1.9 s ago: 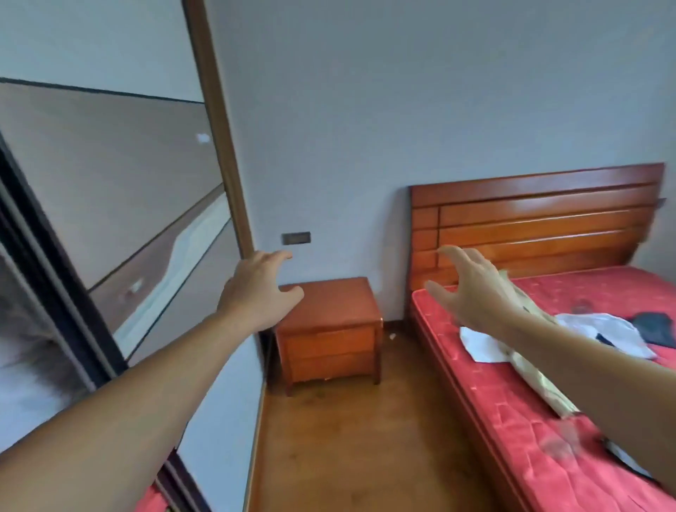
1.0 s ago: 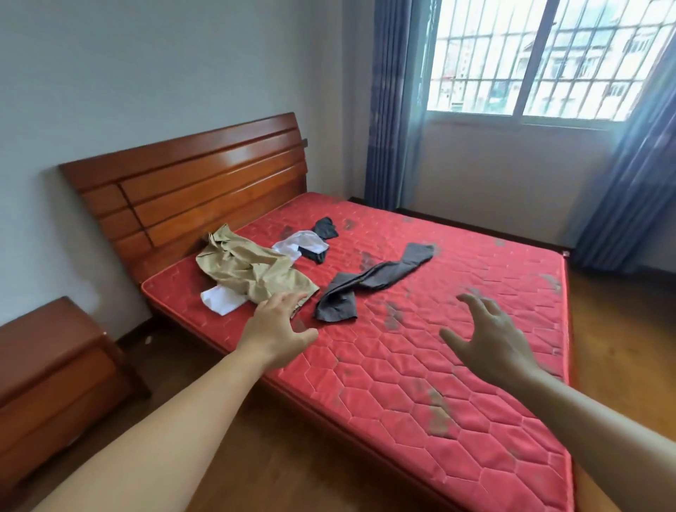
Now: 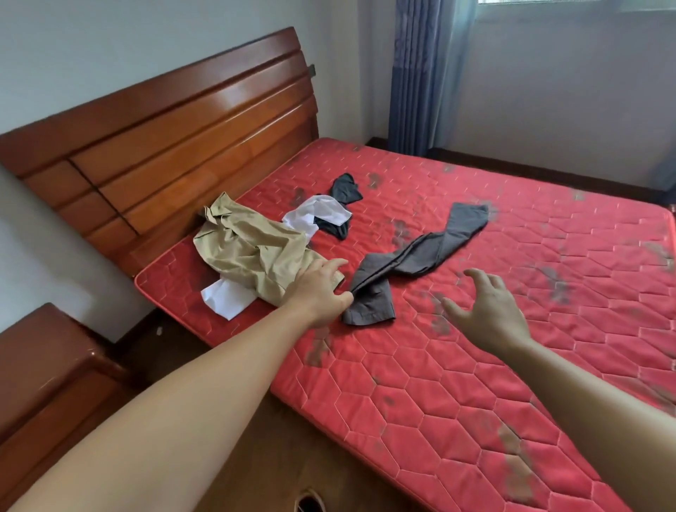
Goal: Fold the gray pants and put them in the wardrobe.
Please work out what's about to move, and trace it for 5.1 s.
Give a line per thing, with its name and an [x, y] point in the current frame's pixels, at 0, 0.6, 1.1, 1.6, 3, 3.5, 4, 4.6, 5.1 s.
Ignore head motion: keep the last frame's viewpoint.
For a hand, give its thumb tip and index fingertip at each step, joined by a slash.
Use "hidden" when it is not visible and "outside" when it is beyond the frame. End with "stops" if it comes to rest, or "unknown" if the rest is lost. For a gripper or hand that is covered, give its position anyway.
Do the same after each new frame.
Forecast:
gray pants: [412, 260] [412, 260] [412, 260] [394, 273] [447, 207] [424, 268] [488, 97] [398, 343] [385, 375]
left hand: [348, 294]/[346, 262] [328, 238]/[330, 222] [350, 287]/[347, 280] [356, 294]/[358, 305] [363, 84]/[369, 90] [406, 85]/[406, 90] outside [344, 317]/[344, 321] [307, 378]/[304, 379]
right hand: [442, 298]/[464, 270] [395, 239]/[416, 222] [384, 287]/[402, 281] [342, 304]/[350, 307] [560, 140]/[555, 137] [507, 97]/[491, 115] outside/[595, 5] [448, 366]/[439, 382] [410, 456]/[415, 468]

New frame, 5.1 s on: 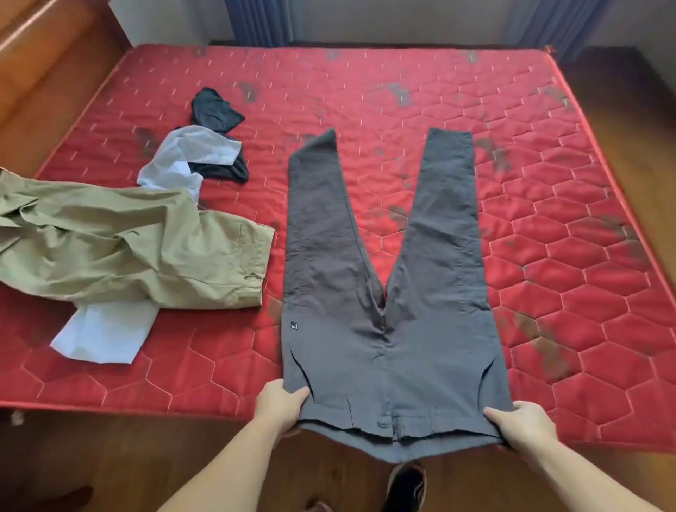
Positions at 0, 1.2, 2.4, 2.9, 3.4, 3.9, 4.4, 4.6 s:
gray pants: [387, 327] [397, 295] outside outside [454, 6] outside outside [446, 122]
left hand: [308, 392]/[302, 395] [320, 299]/[323, 292] outside unknown
right hand: [479, 412]/[490, 422] [487, 322]/[484, 312] outside unknown

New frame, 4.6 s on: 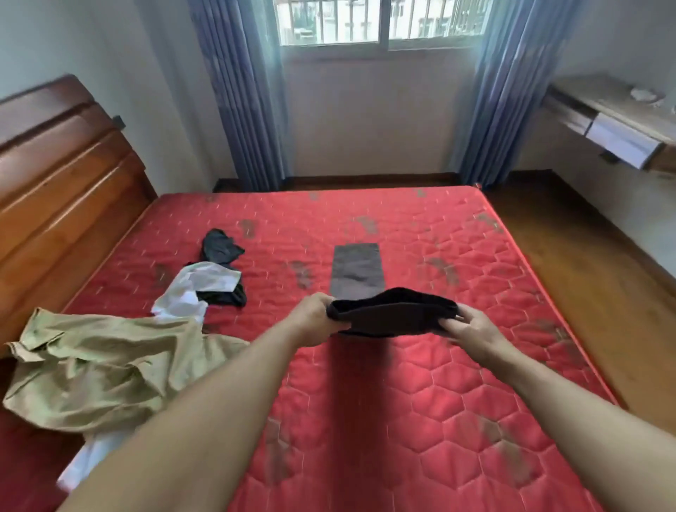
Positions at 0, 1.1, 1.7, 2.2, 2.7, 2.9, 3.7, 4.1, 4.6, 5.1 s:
gray pants: [375, 301] [364, 427] [355, 362] [354, 351] [352, 342] [353, 344] [358, 359] [355, 355] [355, 360] [357, 385]
left hand: [346, 329]/[343, 327] [340, 399]/[343, 392] [332, 323]/[334, 323] [331, 304]/[332, 308] [326, 293]/[327, 293] [328, 290]/[324, 291] [345, 344]/[339, 329] [352, 401]/[350, 383] [339, 441]/[341, 421] [337, 449]/[323, 455]
right hand: [442, 324]/[428, 311] [413, 390]/[407, 386] [382, 318]/[378, 316] [375, 298]/[373, 298] [371, 286]/[370, 285] [370, 285]/[371, 286] [361, 339]/[363, 325] [366, 395]/[364, 375] [396, 436]/[383, 415] [393, 442]/[404, 442]

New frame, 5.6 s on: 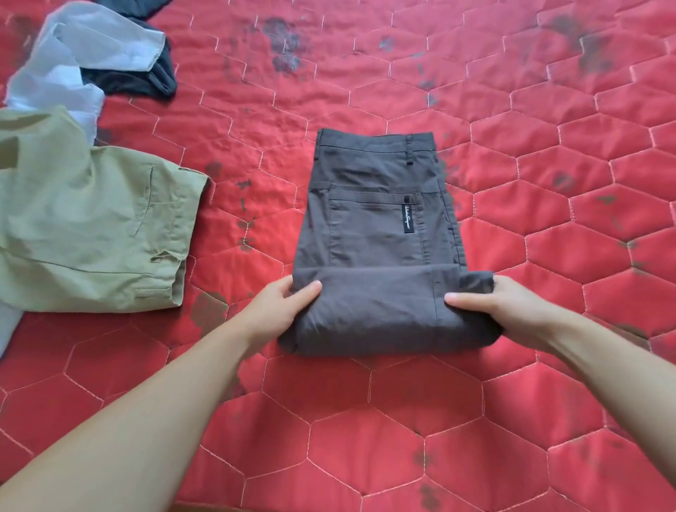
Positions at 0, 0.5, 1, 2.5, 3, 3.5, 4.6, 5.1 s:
gray pants: [382, 253] [381, 229] [379, 204] [377, 209] [380, 227] [385, 230] [382, 209] [378, 213]
left hand: [321, 287]/[329, 285] [326, 225]/[329, 224] [327, 154]/[327, 151] [357, 287]/[345, 233] [329, 261]/[319, 269] [326, 187]/[320, 213] [386, 209]/[370, 173] [407, 259]/[386, 201]
right hand: [439, 304]/[432, 290] [434, 213]/[426, 206] [424, 139]/[427, 146] [413, 286]/[412, 235] [447, 263]/[456, 265] [446, 218]/[440, 207] [394, 221]/[390, 188] [439, 249]/[406, 212]

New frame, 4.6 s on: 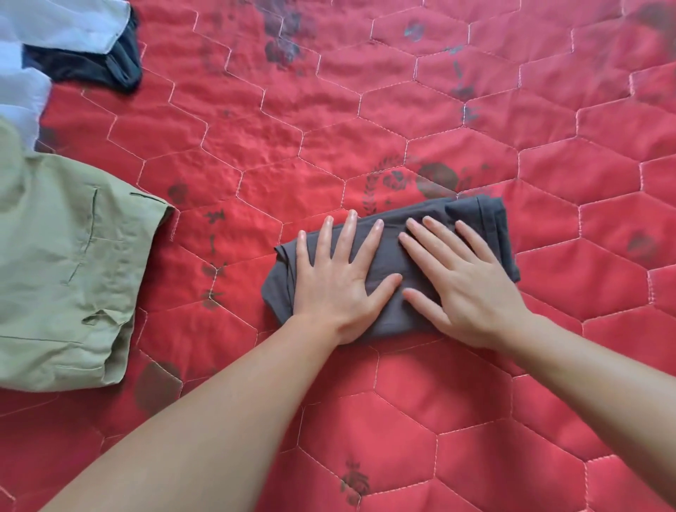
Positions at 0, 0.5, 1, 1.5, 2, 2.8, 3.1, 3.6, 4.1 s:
gray pants: [391, 269] [386, 270] [365, 274] hidden hidden hidden hidden hidden hidden
left hand: [396, 274]/[379, 217] [419, 341]/[397, 258] [338, 281]/[354, 257] unknown
right hand: [406, 288]/[403, 238] [462, 322]/[423, 271] [420, 201]/[443, 70] unknown

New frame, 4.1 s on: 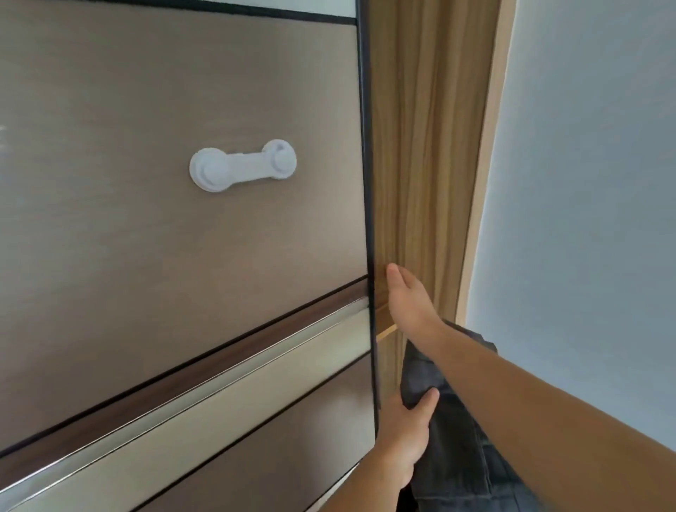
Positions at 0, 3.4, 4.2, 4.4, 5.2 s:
gray pants: [459, 433] outside [199, 369] [189, 373] [167, 361]
left hand: [437, 386]/[424, 388] [73, 451]/[86, 443] [150, 365]/[152, 368] [143, 369]/[136, 377] [156, 358]/[151, 343]
right hand: [394, 263]/[389, 263] [54, 424]/[89, 373] [210, 364]/[208, 336] [210, 350]/[205, 322] [171, 350]/[169, 335]

